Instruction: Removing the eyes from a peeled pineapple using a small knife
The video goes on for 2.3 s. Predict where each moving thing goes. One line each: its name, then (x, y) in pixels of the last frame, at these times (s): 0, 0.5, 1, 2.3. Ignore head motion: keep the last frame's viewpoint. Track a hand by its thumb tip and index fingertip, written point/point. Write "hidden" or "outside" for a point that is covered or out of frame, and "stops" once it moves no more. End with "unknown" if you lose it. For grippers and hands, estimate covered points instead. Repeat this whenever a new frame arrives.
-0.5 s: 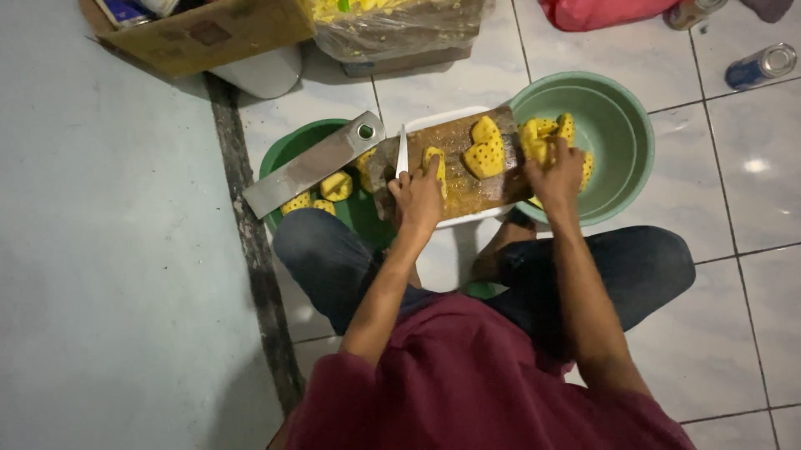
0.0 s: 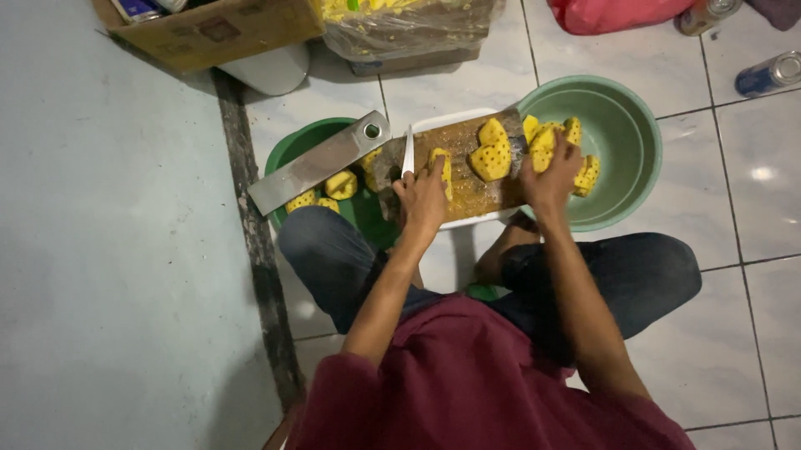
narrow pineapple wedge: (442, 169) (436, 162) (437, 165) (552, 131)
left hand: (443, 183)/(443, 158) (434, 208)/(429, 173) (432, 208)/(428, 185) (434, 201)/(429, 178)
right hand: (527, 159)/(556, 131) (435, 177)/(440, 140) (435, 182)/(439, 146) (541, 146)/(566, 112)

